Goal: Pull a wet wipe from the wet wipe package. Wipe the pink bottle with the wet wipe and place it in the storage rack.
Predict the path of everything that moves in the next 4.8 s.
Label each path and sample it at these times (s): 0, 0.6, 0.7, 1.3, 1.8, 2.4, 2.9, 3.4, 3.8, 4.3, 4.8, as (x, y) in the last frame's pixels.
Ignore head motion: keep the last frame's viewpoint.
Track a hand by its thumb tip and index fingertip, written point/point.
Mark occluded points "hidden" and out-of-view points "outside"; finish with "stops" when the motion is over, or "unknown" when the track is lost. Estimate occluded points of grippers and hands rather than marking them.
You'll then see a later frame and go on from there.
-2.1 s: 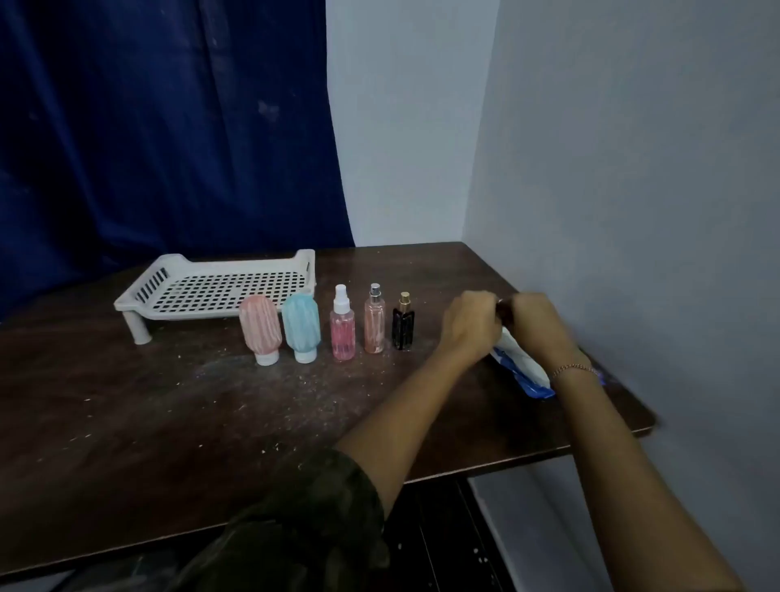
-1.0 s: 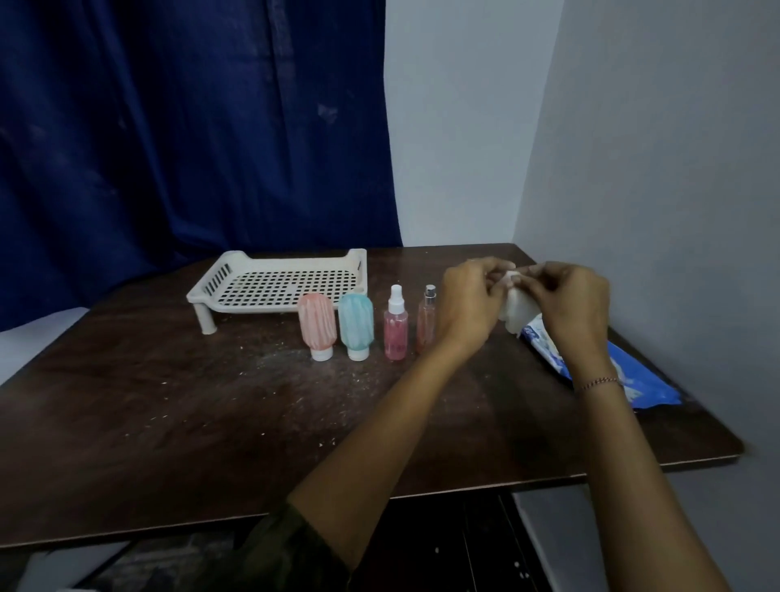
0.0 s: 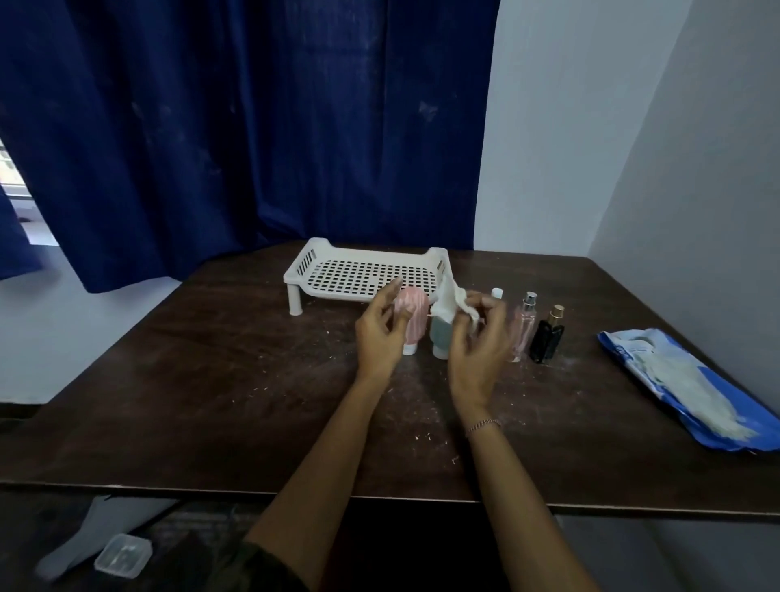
white wet wipe: (451, 299) (404, 292) (401, 296) (383, 305) (383, 306) (386, 310) (381, 325) (375, 336) (378, 351) (378, 345) (381, 341)
pink squeeze bottle with white cap: (412, 319) (395, 332) (394, 332) (391, 337) (390, 337) (390, 331) (387, 327) (383, 326) stops
left hand: (407, 311)/(399, 282) (393, 318)/(386, 296) (390, 318)/(386, 297) (384, 311)/(395, 293) (383, 312)/(390, 294) (382, 304)/(384, 299) (374, 298)/(377, 300) (371, 297)/(375, 302) (365, 297)/(378, 288) stops
right hand: (463, 312)/(465, 299) (418, 307)/(417, 279) (416, 309)/(412, 281) (401, 313)/(398, 300) (399, 321)/(397, 305) (395, 327)/(392, 315) (386, 334)/(387, 327) (382, 340)/(382, 333) (383, 356)/(383, 350) (390, 351)/(386, 343) (390, 346)/(388, 337)

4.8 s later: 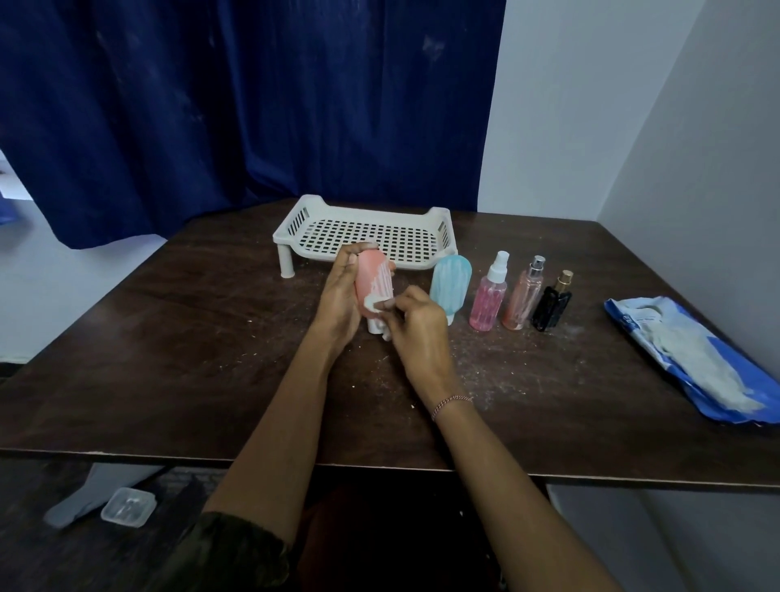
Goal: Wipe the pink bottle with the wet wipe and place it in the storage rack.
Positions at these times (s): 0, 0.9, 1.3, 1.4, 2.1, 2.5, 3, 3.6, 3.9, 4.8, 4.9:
white wet wipe: (377, 305) (368, 296) (368, 292) (371, 283) (374, 265) (375, 264) (374, 298) (378, 309) (385, 315) (383, 286) (374, 286)
pink squeeze bottle with white cap: (374, 288) (375, 289) (375, 293) (376, 294) (376, 296) (376, 296) (372, 295) (371, 340) (371, 339) (374, 308) (374, 306)
left hand: (356, 256)/(375, 249) (359, 257)/(378, 252) (361, 259)/(378, 254) (362, 260)/(378, 255) (363, 260)/(376, 255) (364, 261)/(379, 257) (355, 258)/(371, 254) (368, 278)/(383, 275) (349, 277)/(347, 286) (371, 268)/(365, 279) (373, 268)/(364, 280)
right hand: (386, 310)/(384, 301) (377, 308)/(376, 297) (373, 301)/(376, 295) (383, 290)/(384, 283) (392, 277)/(388, 266) (393, 273)/(388, 260) (387, 300)/(385, 292) (382, 311)/(375, 304) (376, 315)/(376, 303) (379, 292)/(381, 280) (380, 294)/(377, 281)

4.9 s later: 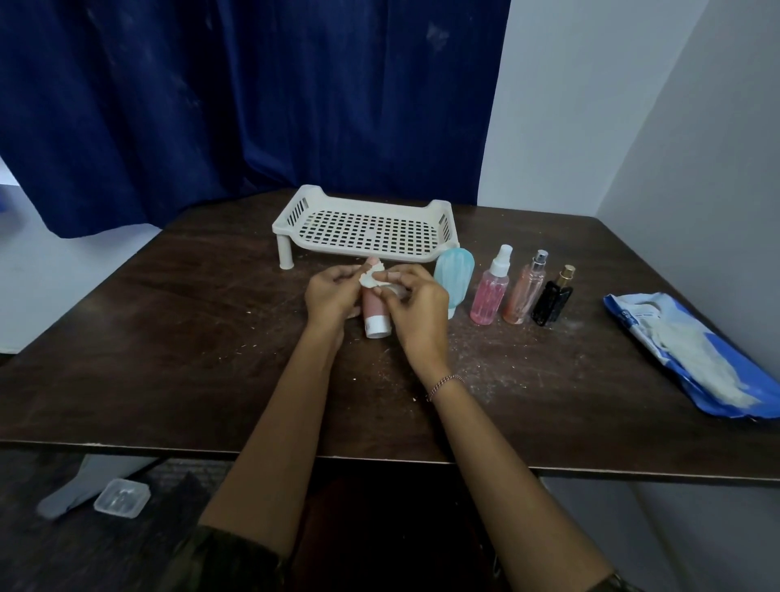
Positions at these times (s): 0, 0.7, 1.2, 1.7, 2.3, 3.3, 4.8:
white wet wipe: (375, 278) (356, 316) (383, 304) (371, 296) (381, 289) (383, 272) (387, 237)
pink squeeze bottle with white cap: (374, 299) (359, 285) (362, 283) (366, 279) (371, 281) (384, 294) (383, 284)
left hand: (375, 260)/(365, 272) (353, 252)/(361, 258) (338, 253)/(365, 255) (343, 249)/(374, 250) (346, 248)/(380, 249) (372, 263)/(395, 255) (374, 256)/(387, 248)
right hand: (381, 287)/(379, 273) (374, 319)/(370, 309) (387, 307)/(386, 295) (387, 302)/(385, 294) (396, 298)/(394, 289) (388, 284)/(387, 274) (400, 239)/(397, 233)

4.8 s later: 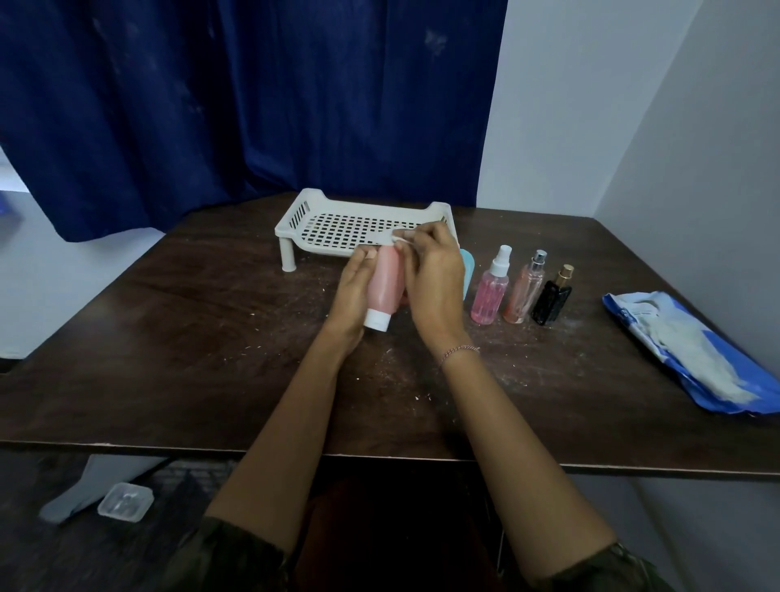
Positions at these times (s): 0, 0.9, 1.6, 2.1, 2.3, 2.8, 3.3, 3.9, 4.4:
white wet wipe: (389, 238) (375, 244) (365, 238) (359, 301) (360, 277) (360, 251) (353, 289) (354, 268) (336, 294)
pink squeeze bottle with white cap: (385, 284) (377, 284) (368, 280) (359, 273) (360, 278) (367, 286) (353, 275) (351, 284) (332, 282)
left hand: (375, 257)/(388, 249) (362, 248)/(374, 243) (351, 246)/(363, 237) (341, 247)/(351, 233) (351, 253)/(357, 235) (365, 257)/(382, 251) (331, 239)/(355, 231) (335, 246)/(353, 243) (306, 255)/(322, 257)
right hand: (402, 240)/(399, 233) (392, 251)/(391, 245) (388, 242)/(383, 232) (375, 307)/(369, 296) (378, 281)/(376, 270) (374, 255)/(373, 243) (371, 297)/(365, 285) (373, 277)/(369, 265) (353, 304)/(347, 292)

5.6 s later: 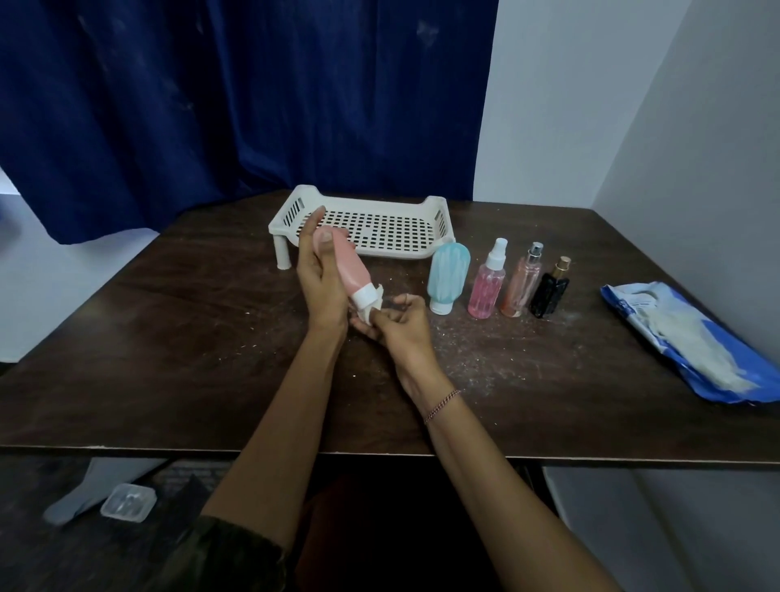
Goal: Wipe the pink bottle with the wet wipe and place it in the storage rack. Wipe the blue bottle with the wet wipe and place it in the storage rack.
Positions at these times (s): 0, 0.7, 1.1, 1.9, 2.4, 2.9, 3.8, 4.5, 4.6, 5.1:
white wet wipe: (370, 309) (367, 306) (367, 306) (367, 306) (367, 306) (367, 306) (367, 306) (377, 301) (399, 264) (404, 238)
pink squeeze bottle with white cap: (349, 266) (347, 260) (325, 221) (300, 203) stops
blue squeeze bottle with white cap: (447, 277) (447, 277) (447, 277) (447, 277) (447, 277) (448, 276) (359, 251) (351, 260) (360, 265) (396, 283)
left hand: (327, 232)/(324, 213) (334, 227)/(345, 217) (293, 201)/(296, 181) (276, 215)/(270, 199) (320, 215)/(302, 186) (434, 257)/(431, 236) (348, 222)/(353, 223) (328, 233)/(339, 228) (337, 236)/(348, 231) (383, 255)/(386, 258)
right hand: (369, 313)/(390, 299) (353, 270)/(377, 243) (317, 227)/(340, 215) (300, 223)/(317, 198) (350, 195)/(356, 172) (464, 245)/(457, 231) (395, 252)/(394, 229) (382, 291)/(376, 275) (406, 267)/(405, 246) (404, 256)/(402, 238)

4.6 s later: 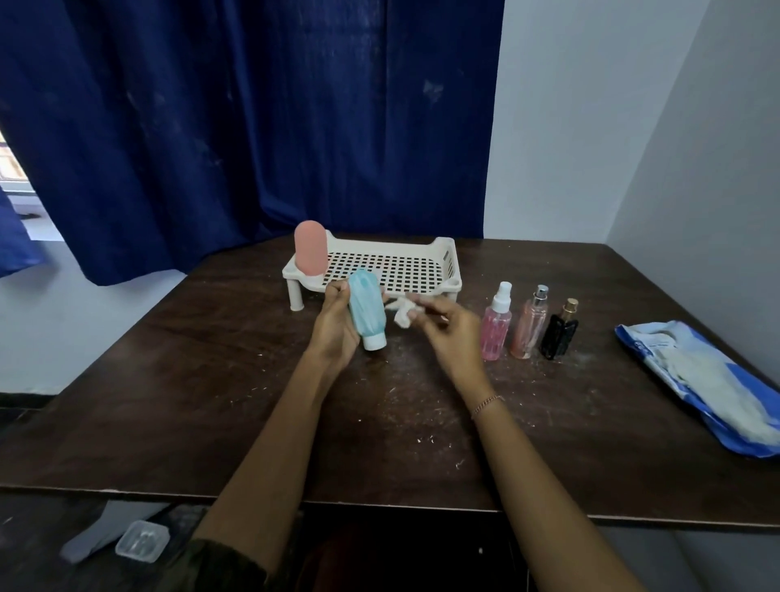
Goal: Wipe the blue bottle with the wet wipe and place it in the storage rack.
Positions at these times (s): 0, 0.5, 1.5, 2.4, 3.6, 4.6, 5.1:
white wet wipe: (403, 311) (407, 288) (395, 298) (389, 321) (388, 340) (380, 335) (398, 322)
blue squeeze bottle with white cap: (368, 309) (403, 327) (398, 326) (393, 322) (385, 315) (381, 317) (387, 320)
left hand: (346, 283)/(357, 276) (390, 300)/(392, 304) (392, 296)/(402, 278) (387, 291)/(395, 276) (368, 290)/(384, 277) (361, 284)/(385, 281) (368, 286)/(389, 282)
right hand: (412, 312)/(410, 292) (409, 302)/(407, 285) (404, 310)/(400, 293) (398, 330)/(394, 311) (395, 343)/(389, 330) (390, 341)/(387, 331) (400, 335)/(394, 321)

